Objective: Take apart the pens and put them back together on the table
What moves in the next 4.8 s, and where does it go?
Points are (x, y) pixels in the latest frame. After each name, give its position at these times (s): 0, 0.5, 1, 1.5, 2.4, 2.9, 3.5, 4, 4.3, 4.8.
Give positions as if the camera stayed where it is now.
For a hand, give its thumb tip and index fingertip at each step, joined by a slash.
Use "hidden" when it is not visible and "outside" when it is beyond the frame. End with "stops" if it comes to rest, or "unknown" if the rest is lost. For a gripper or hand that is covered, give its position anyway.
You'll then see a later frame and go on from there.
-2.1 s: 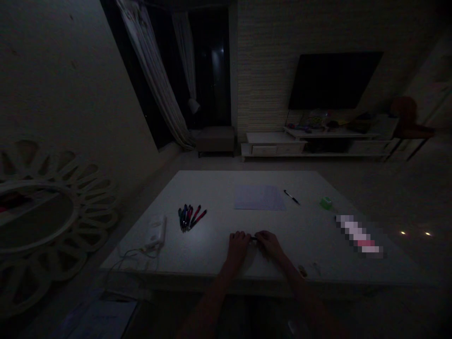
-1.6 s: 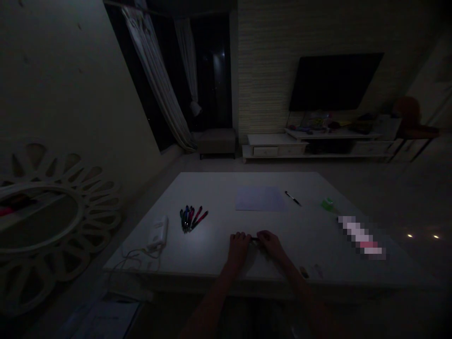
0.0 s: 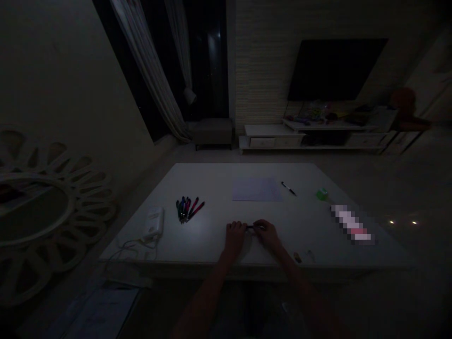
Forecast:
black and white pen (barrel with clip): (247, 227) (244, 225) (244, 224) (244, 223) (245, 225) (245, 225) (245, 224) (259, 227) (255, 228) (255, 228)
black pen grip section: (251, 227) (258, 223) (259, 210) stops
thin pen ink refill: hidden (249, 224) (251, 222) (250, 223) (252, 224) (266, 221) (260, 221) stops
left hand: (245, 230)/(246, 228) (242, 229)/(244, 226) (240, 229)/(244, 224) (241, 229)/(244, 225) (241, 229)/(244, 225) (242, 229)/(245, 226) (242, 232)/(251, 223) (257, 228)/(259, 226) (220, 223)/(223, 221) (213, 225)/(215, 222)
right hand: (253, 226)/(254, 226) (261, 223)/(261, 222) (262, 209)/(262, 210) (255, 223)/(254, 223) (259, 222)/(258, 222) (272, 223)/(270, 224) (272, 222)/(269, 220) (292, 227)/(290, 224) (296, 228)/(294, 223) (299, 228)/(300, 220)

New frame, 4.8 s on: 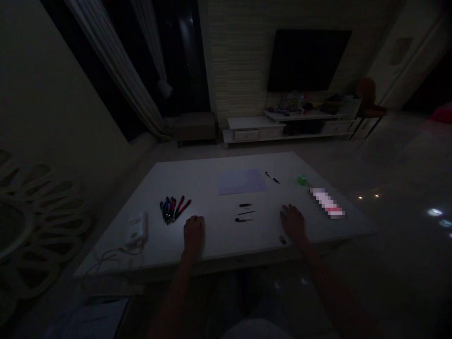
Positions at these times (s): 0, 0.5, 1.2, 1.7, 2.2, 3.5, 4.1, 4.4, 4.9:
black and white pen (barrel with clip): (242, 219) (244, 219) (227, 216) (229, 216) (236, 218) (233, 216) stops
thin pen ink refill: (246, 213) (246, 213) (245, 213) (242, 213) (240, 218) (237, 214) stops
left hand: (201, 222)/(203, 220) (246, 221)/(246, 215) (226, 216)/(229, 216) (230, 218)/(231, 217) (235, 223)/(237, 219) (230, 222)/(233, 217) stops
right hand: (283, 214)/(283, 207) (282, 213)/(284, 206) (250, 213)/(249, 211) (248, 213)/(247, 212) (240, 219)/(238, 217) (243, 212)/(241, 213) (239, 219)/(235, 211) (244, 206)/(244, 203) (248, 213)/(244, 212)

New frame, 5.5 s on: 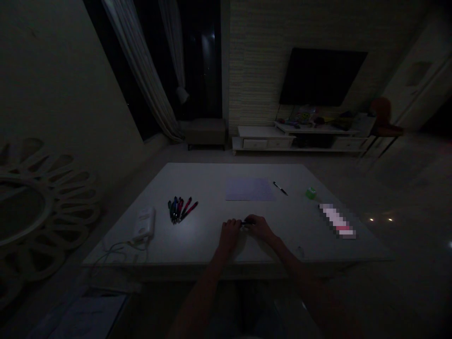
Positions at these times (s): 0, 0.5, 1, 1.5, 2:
right hand: (246, 225)/(244, 222) (245, 221)/(245, 225) (247, 219)/(250, 228) stops

